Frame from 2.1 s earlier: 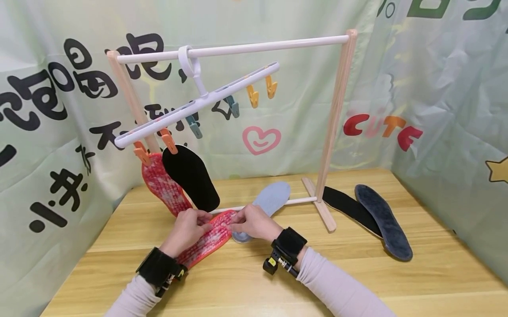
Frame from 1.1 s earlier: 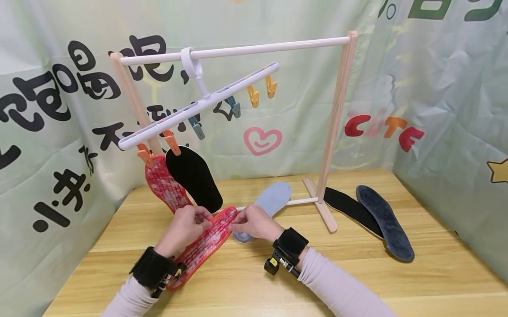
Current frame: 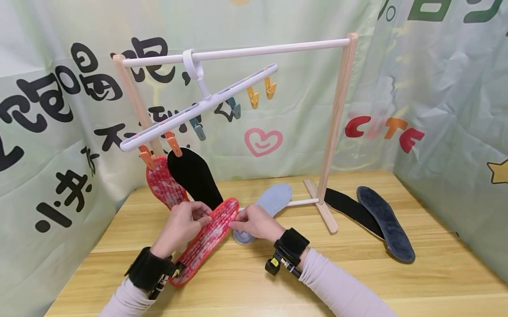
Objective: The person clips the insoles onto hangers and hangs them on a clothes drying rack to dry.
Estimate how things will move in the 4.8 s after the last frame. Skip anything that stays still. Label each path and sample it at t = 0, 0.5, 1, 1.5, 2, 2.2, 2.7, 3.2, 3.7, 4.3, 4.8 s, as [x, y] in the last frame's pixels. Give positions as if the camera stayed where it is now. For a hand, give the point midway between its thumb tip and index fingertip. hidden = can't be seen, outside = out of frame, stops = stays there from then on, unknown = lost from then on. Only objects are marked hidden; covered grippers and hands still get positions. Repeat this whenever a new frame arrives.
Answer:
red patterned insole: [206, 240] [209, 238] [211, 234] [213, 232] [217, 230] [218, 229] [221, 227] [225, 225] [228, 222] [229, 219] [232, 213]
left hand: [214, 218] [215, 216] [215, 213] [215, 212] [215, 210] [217, 210] [216, 210] [218, 211] [218, 211] [220, 206] [223, 202]
right hand: [235, 229] [236, 225] [235, 218] [236, 213] [235, 209] [237, 207] [237, 205] [237, 201] [237, 197] [238, 194] [239, 189]

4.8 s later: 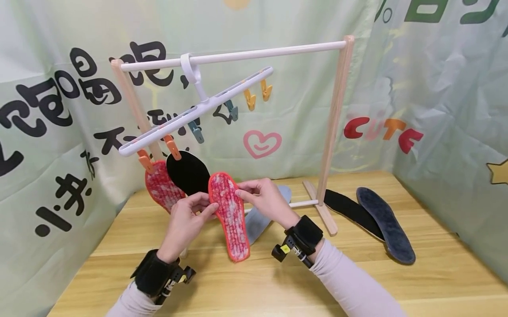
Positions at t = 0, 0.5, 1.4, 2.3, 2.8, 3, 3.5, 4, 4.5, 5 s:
red patterned insole: [230, 216] [229, 206] [224, 192] [219, 188] [219, 189] [218, 188] [218, 186] [219, 185] [218, 182] [216, 181]
left hand: [222, 204] [219, 197] [214, 184] [209, 180] [209, 181] [209, 180] [209, 178] [208, 175] stops
right hand: [238, 191] [235, 181] [210, 135] [194, 126] stops

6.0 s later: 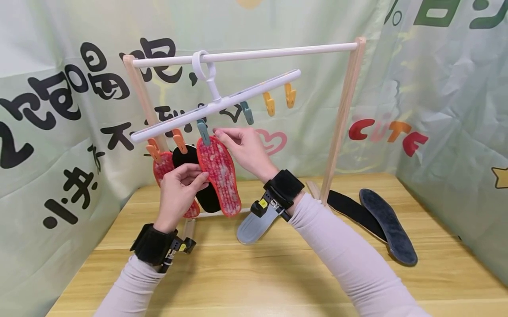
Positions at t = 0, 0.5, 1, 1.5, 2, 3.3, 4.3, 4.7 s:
left hand: [209, 172] [209, 173] [208, 174] [210, 177] [216, 179] [239, 181] [257, 190] [261, 192]
right hand: [218, 133] [223, 138] [227, 146] [231, 152] [239, 158] [272, 179] [293, 199] [295, 209]

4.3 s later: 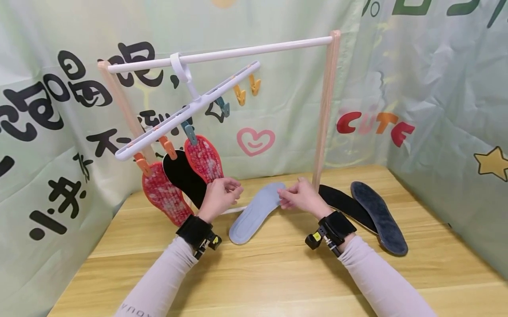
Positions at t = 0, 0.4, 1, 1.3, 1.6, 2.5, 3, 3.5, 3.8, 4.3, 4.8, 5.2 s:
light blue insole: [257, 212] [257, 212] [260, 211] [259, 210] [259, 209] [260, 209] [262, 209] [263, 208] [263, 208] [259, 203] [254, 193] [251, 188]
left hand: [246, 189] [250, 191] [254, 195] [255, 198] [256, 199] [258, 200] [259, 201] [258, 202] [258, 202] [256, 198] [252, 191] [249, 187]
right hand: [283, 196] [285, 206] [283, 209] [281, 209] [280, 209] [280, 207] [281, 203] [280, 198] [279, 196] [275, 190] [269, 181] [266, 175]

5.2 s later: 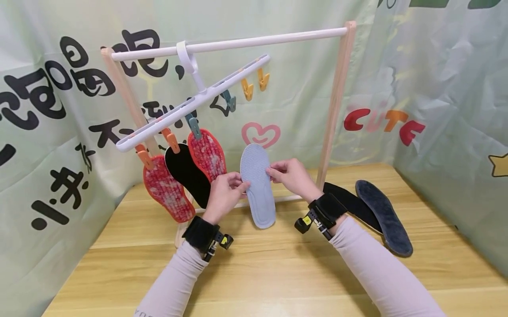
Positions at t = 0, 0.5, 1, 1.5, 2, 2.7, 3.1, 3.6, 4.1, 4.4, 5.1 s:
light blue insole: [259, 186] [256, 179] [255, 174] [254, 172] [251, 171] [247, 171] [244, 170] [239, 170] [239, 169] stops
left hand: [253, 184] [251, 179] [249, 175] [248, 171] [245, 171] [242, 171] [237, 171] [232, 171] [232, 168] stops
right hand: [271, 172] [266, 153] [260, 134] [245, 111] [235, 100] [231, 94] [227, 100] stops

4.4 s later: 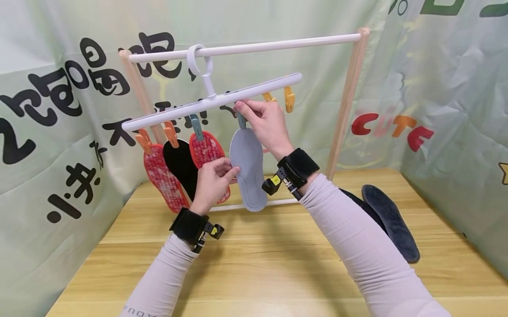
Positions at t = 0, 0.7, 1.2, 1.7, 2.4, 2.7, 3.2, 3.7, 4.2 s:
light blue insole: [248, 169] [249, 166] [248, 164] [248, 163] [245, 162] [246, 162] [247, 159] [249, 159] [250, 157]
right hand: [238, 104] [239, 105] [240, 107] [240, 108] [240, 107] [243, 110] [250, 121] [261, 139] [267, 151]

